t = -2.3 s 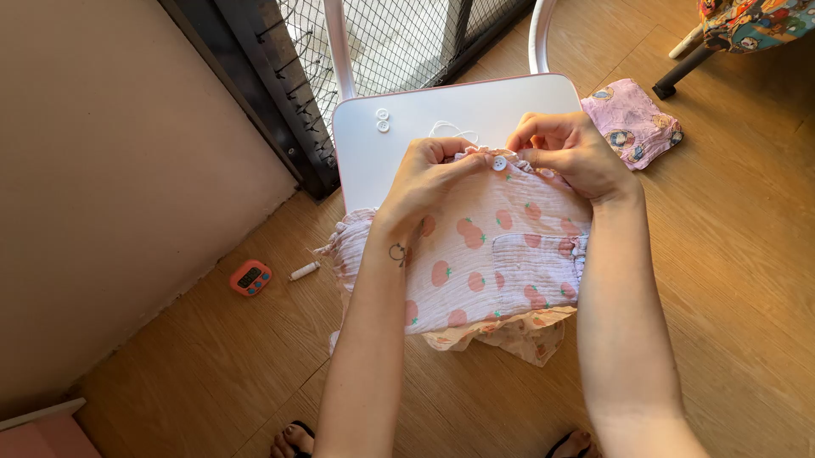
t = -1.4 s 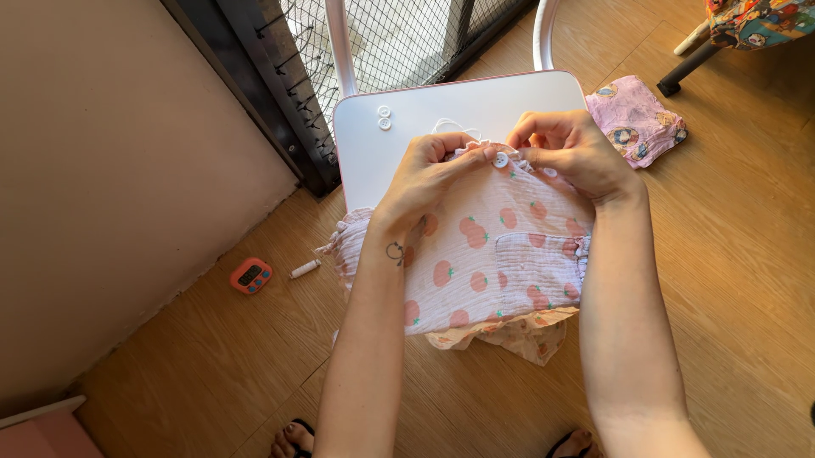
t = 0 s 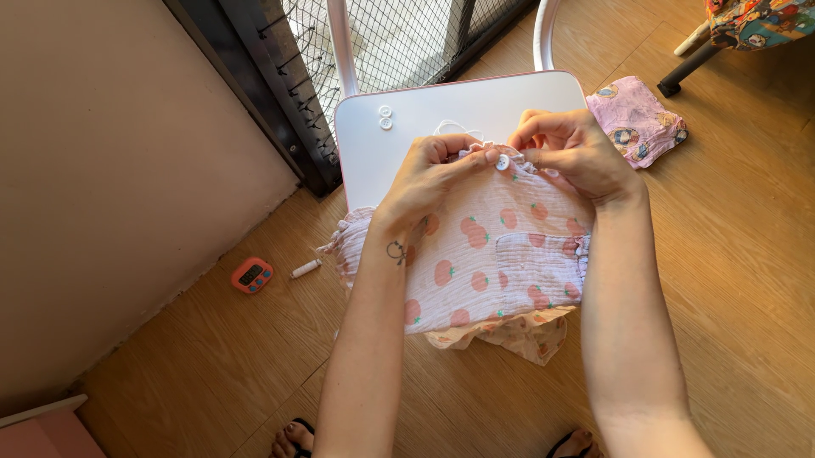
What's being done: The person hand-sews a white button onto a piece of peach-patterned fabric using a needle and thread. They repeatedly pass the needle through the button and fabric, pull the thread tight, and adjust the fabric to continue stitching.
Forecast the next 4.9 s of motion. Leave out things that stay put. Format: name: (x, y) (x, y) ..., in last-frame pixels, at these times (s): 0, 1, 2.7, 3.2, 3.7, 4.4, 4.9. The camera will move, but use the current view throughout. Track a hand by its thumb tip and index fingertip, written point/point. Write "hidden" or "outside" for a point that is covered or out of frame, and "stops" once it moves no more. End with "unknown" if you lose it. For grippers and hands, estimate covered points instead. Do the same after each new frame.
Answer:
white button: (502, 162) (501, 159) (484, 176) (489, 171) (493, 172) (491, 173) (488, 167)
needle with white thread: (509, 146) (512, 146) (735, 99) (489, 156) (494, 159) (502, 161) (481, 164)
left hand: (495, 155)/(499, 159) (505, 178)/(496, 138) (477, 179)/(470, 168) (479, 170)/(480, 161) (482, 169)/(483, 161) (482, 168)/(465, 140) (474, 159)/(454, 132)
right hand: (516, 161)/(511, 154) (518, 155)/(514, 150) (796, 46)/(800, 42) (500, 156)/(490, 154) (505, 173)/(492, 164) (506, 166)/(510, 151) (490, 174)/(490, 160)

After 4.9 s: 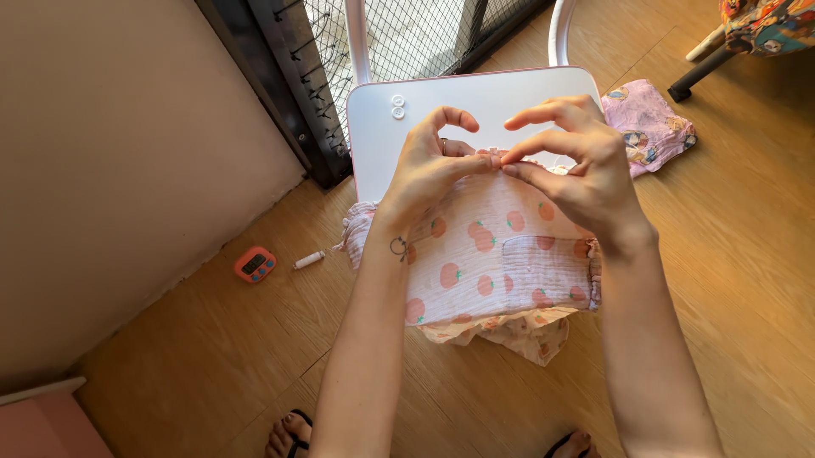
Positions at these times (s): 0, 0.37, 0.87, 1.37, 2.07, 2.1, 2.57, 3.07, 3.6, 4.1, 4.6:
needle with white thread: (500, 162) (585, 121) (584, 120) (542, 142) (498, 165) (498, 165) (527, 129) (586, 104) (539, 85) hidden hidden
left hand: (493, 156)/(473, 128) (496, 162)/(510, 140) (492, 166)/(508, 154) (496, 170)/(489, 150) (495, 166)/(472, 125) (496, 165)/(474, 124) (505, 167)/(494, 136) (508, 170)/(505, 139) (493, 158)/(500, 147) (487, 157)/(498, 134) (486, 148)/(490, 145)
right hand: (509, 172)/(510, 157) (586, 118)/(588, 110) (588, 87)/(586, 95) (799, 9)/outside (507, 175)/(510, 166) (506, 175)/(510, 166) (537, 127)/(552, 126) (609, 81)/(618, 90) (544, 91)/(559, 92) unknown

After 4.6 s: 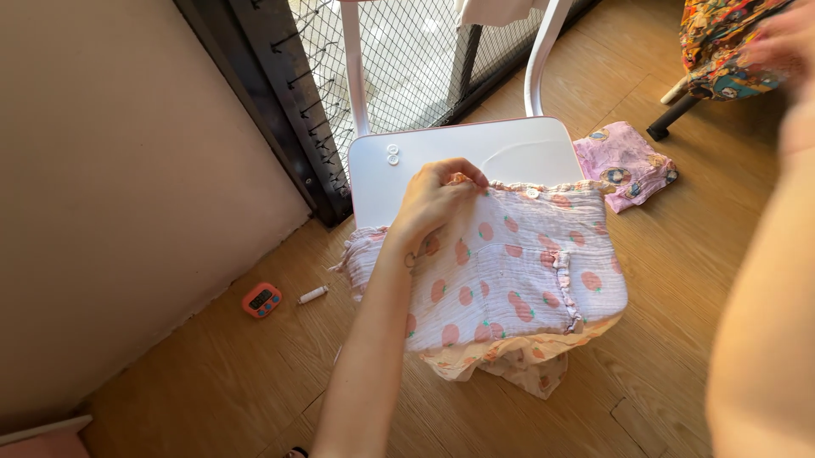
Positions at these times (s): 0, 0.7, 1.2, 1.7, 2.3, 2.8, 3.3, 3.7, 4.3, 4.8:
needle with white thread: hidden (503, 188) (500, 190) (500, 188) (501, 188) (502, 191) (498, 193) (503, 191) (497, 172) (520, 124)
left hand: (480, 185)/(484, 182) (483, 185)/(462, 156) (496, 186)/(468, 158) (490, 193)/(485, 190) (484, 192)/(481, 187) (486, 194)/(479, 186) (493, 189)/(489, 187) (494, 190)/(495, 190) (500, 200)/(501, 195) (492, 196)/(495, 189)

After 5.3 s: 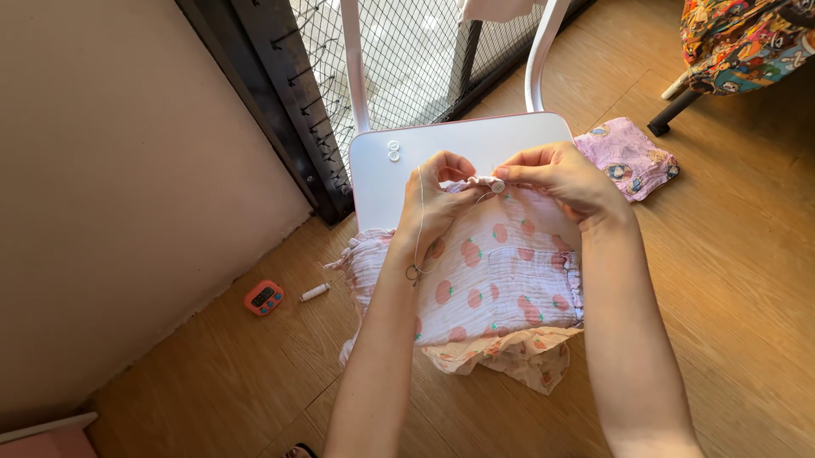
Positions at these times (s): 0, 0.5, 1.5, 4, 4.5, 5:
needle with white thread: (495, 174) (505, 165) (526, 145) hidden (484, 180) (508, 143)
left hand: (488, 187)/(472, 179) (494, 198)/(493, 194) (494, 200)/(492, 183) (483, 196)/(490, 188) (487, 204)/(496, 157) (494, 195)/(491, 196)
right hand: (505, 170)/(499, 175) (740, 92)/(733, 96) (529, 156)/(538, 153) (786, 52)/(801, 53) (496, 169)/(501, 166) (515, 136)/(522, 141)

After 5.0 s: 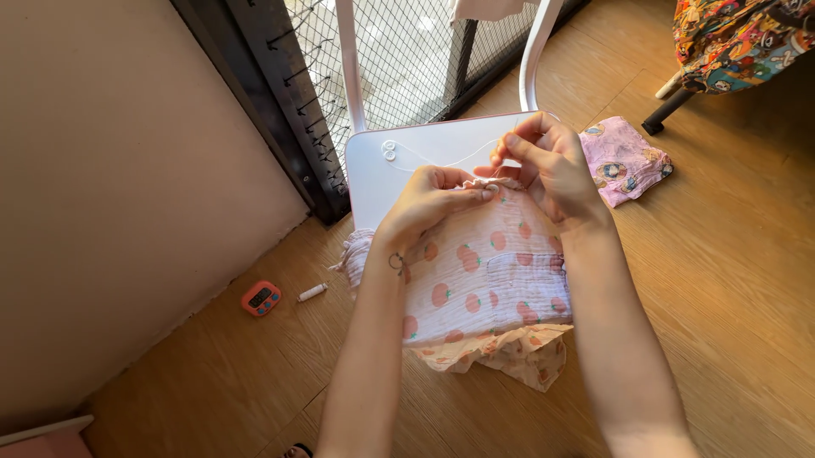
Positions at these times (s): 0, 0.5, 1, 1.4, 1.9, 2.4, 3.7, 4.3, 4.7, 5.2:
white button: (490, 190) (511, 188) (508, 193) (488, 196) (492, 194) stops
needle with white thread: (502, 141) (511, 129) (495, 150) (558, 105) (495, 179) (499, 181) (504, 181) stops
left hand: (488, 193)/(486, 194) (499, 193)/(503, 199) (497, 197)/(503, 200) (485, 200)/(478, 205) (486, 191)/(489, 196) (486, 189)/(489, 198) (491, 185)/(494, 196) stops
right hand: (509, 134)/(516, 138) (508, 137)/(517, 137) (495, 147)/(505, 147) (560, 91)/(569, 85) (505, 180)/(495, 176) (505, 191)/(496, 187) (509, 190)/(499, 183) (513, 194)/(503, 183) stops

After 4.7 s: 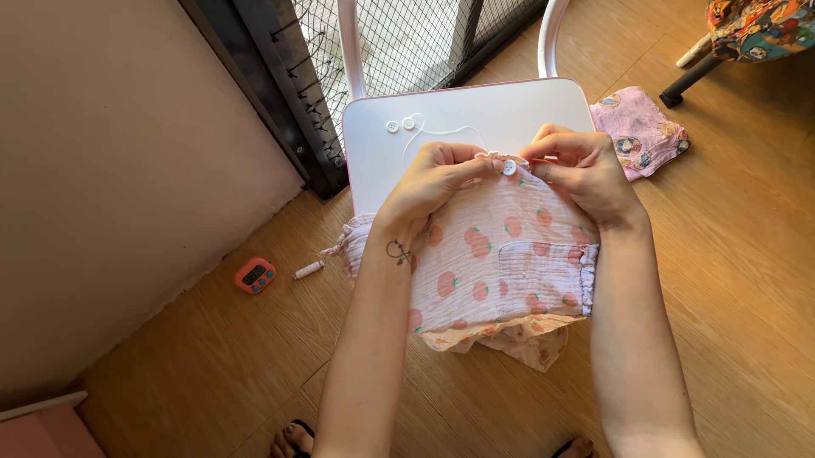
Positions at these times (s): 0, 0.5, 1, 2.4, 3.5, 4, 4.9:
needle with white thread: (522, 159) (522, 160) (521, 159) (519, 160) (525, 159) (526, 158) (581, 122)
right hand: (526, 172)/(519, 161) (524, 170)/(518, 163) (522, 168)/(516, 163) (522, 171)/(513, 166) (529, 172)/(524, 163) (531, 172)/(526, 163) (598, 109)/(599, 109)

